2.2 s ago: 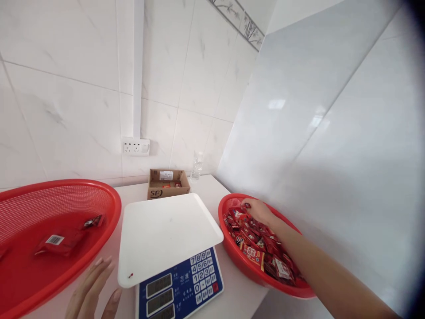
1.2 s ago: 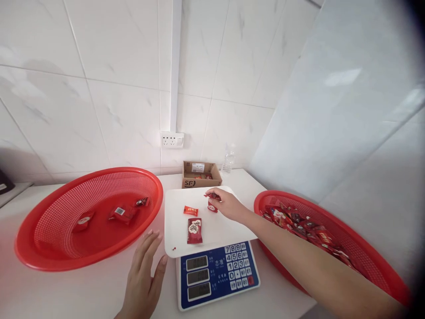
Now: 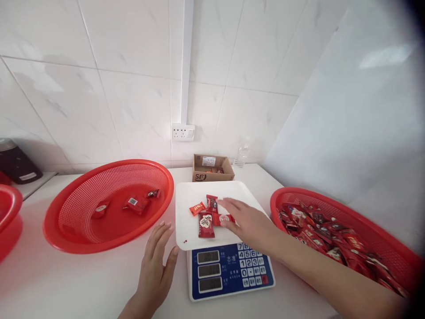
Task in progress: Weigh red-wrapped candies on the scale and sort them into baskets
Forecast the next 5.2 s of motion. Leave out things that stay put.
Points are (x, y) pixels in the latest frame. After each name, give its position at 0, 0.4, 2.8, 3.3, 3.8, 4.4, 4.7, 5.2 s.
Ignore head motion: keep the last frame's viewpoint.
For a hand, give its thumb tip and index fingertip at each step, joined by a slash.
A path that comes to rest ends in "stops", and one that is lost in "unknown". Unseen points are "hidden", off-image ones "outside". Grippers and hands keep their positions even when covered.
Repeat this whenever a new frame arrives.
red candy with white circle: (224, 220) hidden (225, 208) stops
large red packet with colorful logo: hidden hidden hidden hidden (311, 202) (320, 204) hidden hidden
right hand: (221, 219)/(216, 201) (197, 236)/(192, 206) (284, 211)/(291, 207) (291, 210)/(294, 211) (309, 185)/(320, 193) (326, 190)/(325, 193) (288, 221)/(282, 208) (281, 211)/(281, 208)

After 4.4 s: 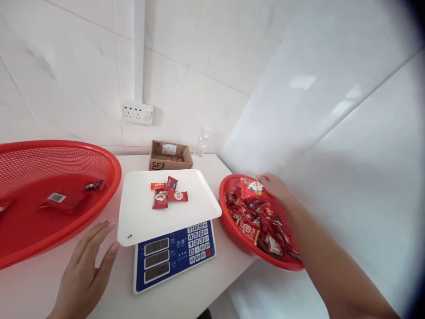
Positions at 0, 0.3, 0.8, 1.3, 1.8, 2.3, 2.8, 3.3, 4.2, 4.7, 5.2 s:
red candy with white lettering: hidden hidden hidden (241, 187) (186, 202) (170, 211) stops
large red packet with colorful logo: (253, 187) hidden hidden hidden (248, 197) stops
right hand: (258, 176)/(257, 179) (231, 203)/(228, 192) (228, 195)/(228, 193) (241, 188)/(237, 190) (199, 199)/(192, 188) unknown

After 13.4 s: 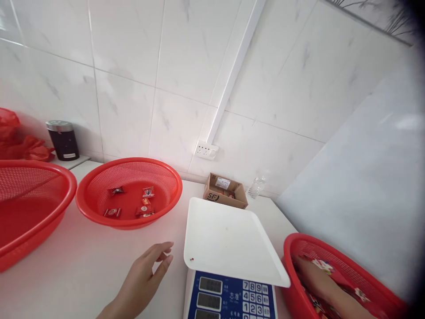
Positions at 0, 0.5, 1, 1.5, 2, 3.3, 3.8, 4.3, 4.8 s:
large red packet with colorful logo: (324, 267) (324, 267) (324, 267) hidden hidden hidden (337, 270) (308, 239) (244, 248)
maroon candy packet: hidden hidden hidden (241, 225) (239, 233) stops
small orange candy packet: hidden hidden hidden (244, 211) (247, 220) (222, 222) stops

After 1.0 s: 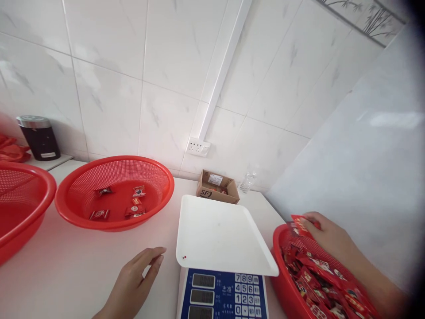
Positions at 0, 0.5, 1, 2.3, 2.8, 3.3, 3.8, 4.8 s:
large red packet with colorful logo: (325, 267) hidden hidden hidden (321, 256) (296, 230) (236, 243) (237, 234)
maroon candy packet: hidden (233, 220) (230, 229) stops
small orange candy packet: hidden (236, 206) (238, 215) (214, 218) stops

